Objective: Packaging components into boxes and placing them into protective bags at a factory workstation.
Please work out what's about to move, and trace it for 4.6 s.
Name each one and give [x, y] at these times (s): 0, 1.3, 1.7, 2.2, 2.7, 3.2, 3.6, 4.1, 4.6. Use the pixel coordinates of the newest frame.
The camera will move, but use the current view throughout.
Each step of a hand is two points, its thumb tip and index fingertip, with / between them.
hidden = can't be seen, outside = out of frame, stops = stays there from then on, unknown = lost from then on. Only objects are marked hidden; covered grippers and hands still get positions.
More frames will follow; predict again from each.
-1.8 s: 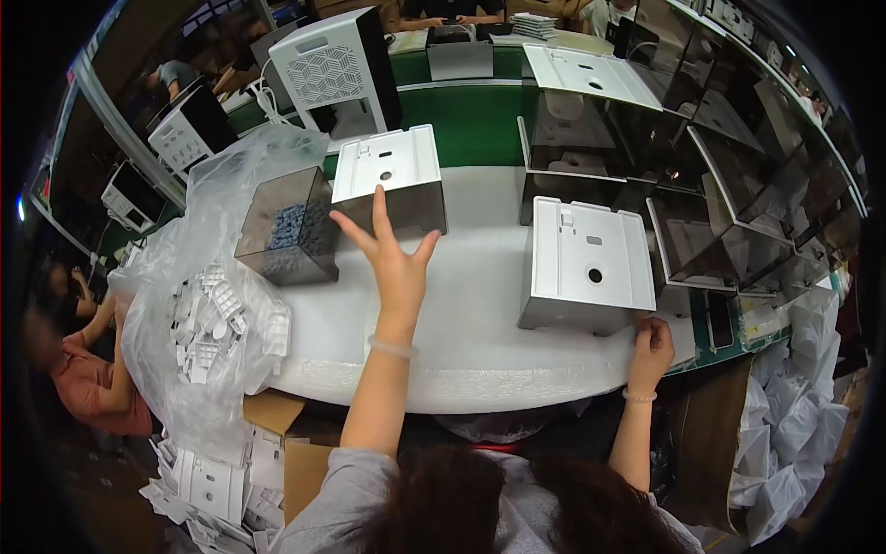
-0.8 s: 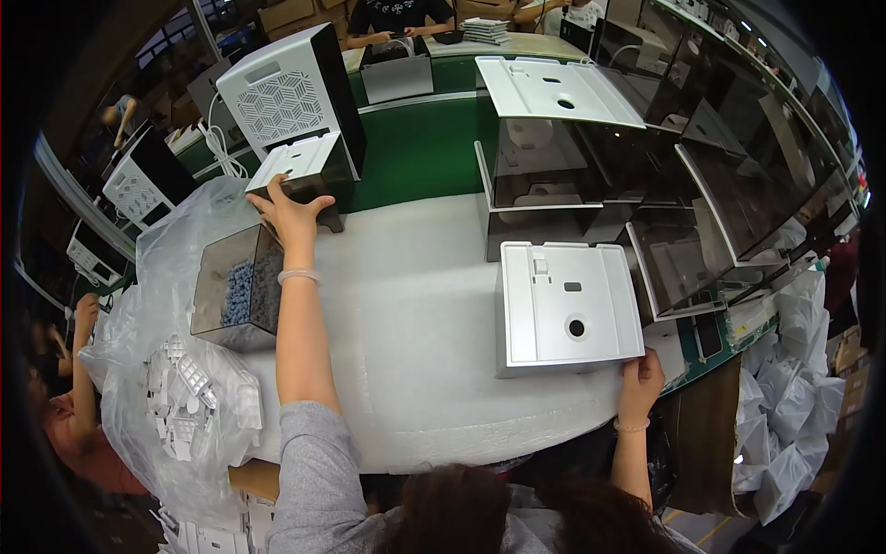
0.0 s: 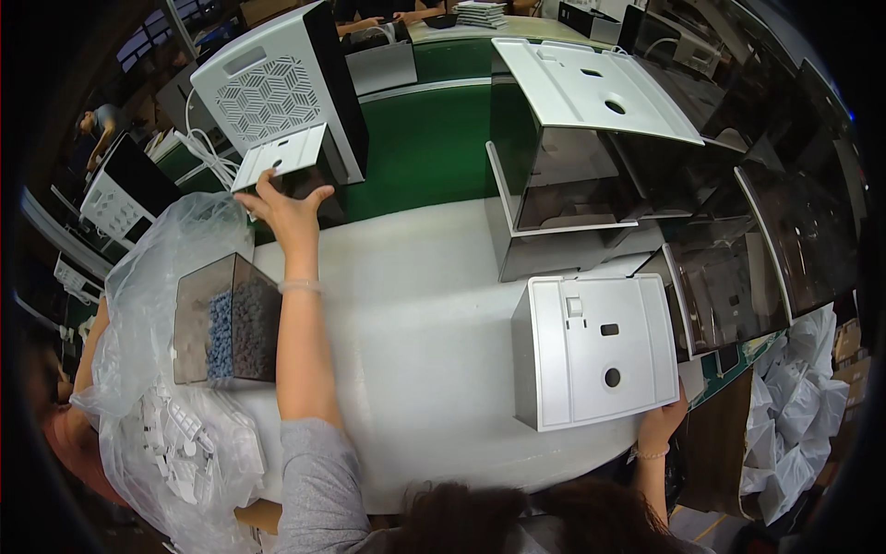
smoky plastic tank with white lid: [287, 172] [342, 159] [342, 159] [342, 159] [342, 159] [342, 159] [342, 159] [342, 159] hidden
smoky plastic tank with white lid: [595, 352] [558, 346] [464, 282] [459, 265] [370, 242] [349, 215] stops
white plastic bag: hidden hidden [799, 465] [778, 459] [782, 387] outside [584, 507] hidden [641, 536]
left hand: [329, 185]/[263, 171] [370, 172]/[368, 186] [357, 269]/[371, 244] [400, 313]/[380, 272] [340, 275]/[312, 246] [391, 327]/[386, 279] [459, 404]/[443, 344] [417, 274]/[405, 215] [419, 191]/[421, 99]
right hand: [653, 379]/[657, 373] [628, 380]/[635, 373] [691, 366]/[693, 364] [753, 416]/[763, 417] [802, 420]/[813, 409] [644, 358]/[662, 325] [615, 365]/[608, 335] [668, 264]/[676, 219] [711, 194]/[740, 136]

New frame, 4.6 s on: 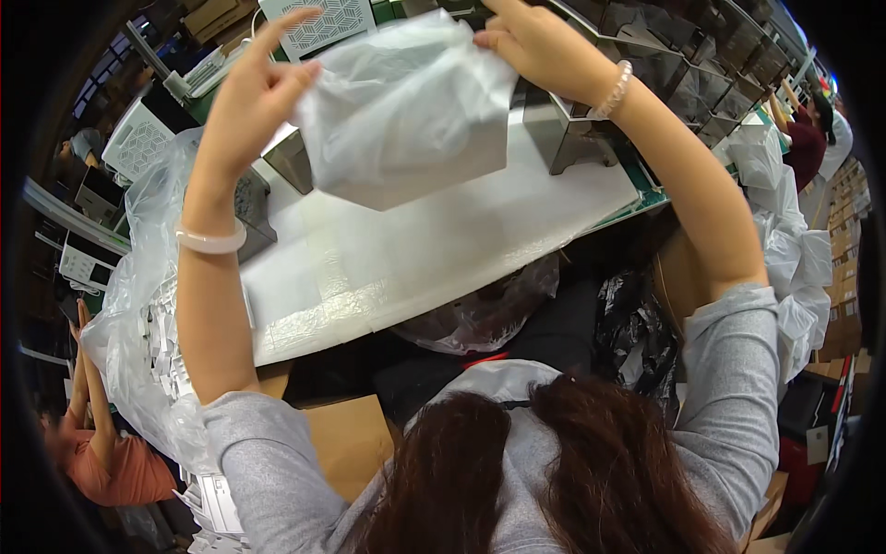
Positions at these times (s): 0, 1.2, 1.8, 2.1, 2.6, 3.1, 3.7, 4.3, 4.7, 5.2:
smoky transparent plastic tank: hidden hidden hidden hidden [329, 186] [275, 170] [262, 221] [440, 229] [522, 211] [547, 189]
white plastic bag: [404, 114] [404, 180] [572, 212] [729, 274] [704, 355] [625, 398] [648, 318] hidden hidden hidden
left hand: [310, 62]/[309, 21] [391, 41]/[413, 22] [354, 286]/[378, 259] [375, 257]/[397, 240] [215, 232]/[236, 217] [206, 184]/[224, 179] [214, 275]/[224, 272] [246, 202]/[250, 188] [263, 230]/[257, 226] [261, 218]/[257, 217]
right hand: [501, 3]/outside [401, 105]/[401, 78] [573, 172]/[595, 136] [666, 177]/[622, 164] [759, 412]/[755, 402] [669, 424]/[656, 420] [639, 311]/[629, 295] [666, 385]/[662, 386] [567, 291]/[583, 213] [608, 218]/[608, 184]

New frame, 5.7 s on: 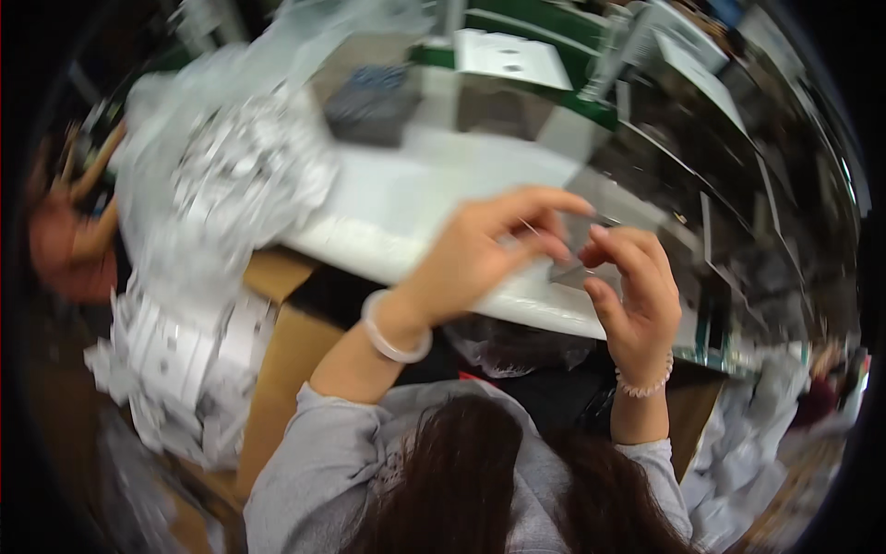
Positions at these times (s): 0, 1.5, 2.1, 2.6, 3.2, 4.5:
smoky plastic tank with white lid: [509, 80] [509, 80] [509, 80] [509, 80] [509, 80] [446, 49]
smoky transparent plastic tank: [574, 222] [574, 222] [640, 208] [599, 215] stops
white plastic lid with holes: hidden [137, 376] [497, 193] [544, 168] [571, 179] [571, 179]
left hand: [548, 248]/[575, 210] [104, 402]/[100, 389] [412, 151]/[426, 145] [498, 120]/[509, 122] [571, 145]/[601, 118] [462, 71]/[413, 32]
right hand: [583, 278]/[592, 242] [596, 219]/[595, 211] [645, 180]/[644, 171] [625, 269]/[626, 266] [625, 276]/[624, 274] [649, 351]/[647, 349]

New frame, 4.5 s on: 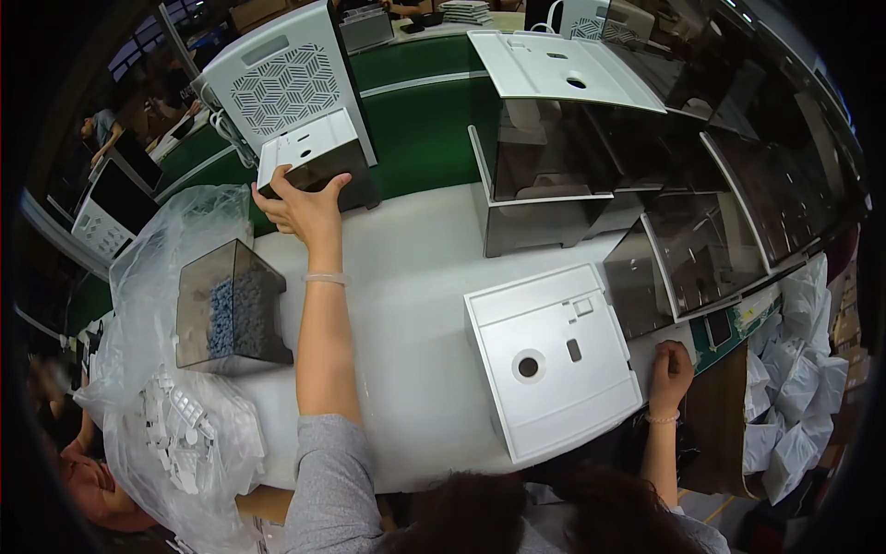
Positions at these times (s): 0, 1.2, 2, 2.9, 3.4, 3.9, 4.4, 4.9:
smoky transparent plastic tank: [543, 363] [379, 293] [303, 198] [374, 242] stops
white plastic lid with holes: [554, 363] [349, 247] [280, 158] [351, 200] stops
white plastic bag: hidden [755, 434] [767, 360] [445, 301] [439, 277] [483, 399] [458, 375] [717, 392]
left hand: [346, 176]/[278, 166] [309, 266]/[305, 217] [222, 194]/[196, 180] [351, 298]/[361, 289] [247, 170]/[275, 171] [205, 208]/[163, 97] [407, 305]/[396, 276] [332, 384]/[351, 344]
right hand: [663, 350]/[660, 350] [718, 333]/[719, 327] [783, 385]/[781, 375] [523, 243]/[516, 213] [606, 70]/[578, 41] [588, 5]/outside [509, 363]/[513, 257] [739, 417]/[755, 387]

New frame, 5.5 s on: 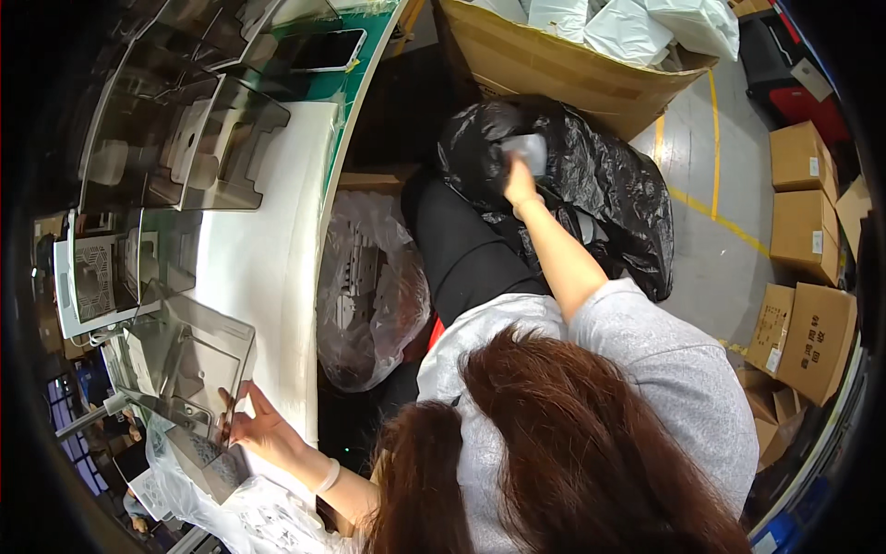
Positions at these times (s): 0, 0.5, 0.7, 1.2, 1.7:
smoky transparent plastic tank: [187, 371] [243, 351] [227, 374] [241, 350] [241, 350]
left hand: [231, 430]/[222, 403] [273, 399]/[271, 381] [318, 413]/[271, 406] [233, 435]/[227, 427] [244, 408]/[243, 409]
right hand: [509, 171]/[508, 158] [571, 187]/[562, 186] [552, 163]/[548, 163] [589, 177]/[589, 168] [360, 266]/[289, 218]

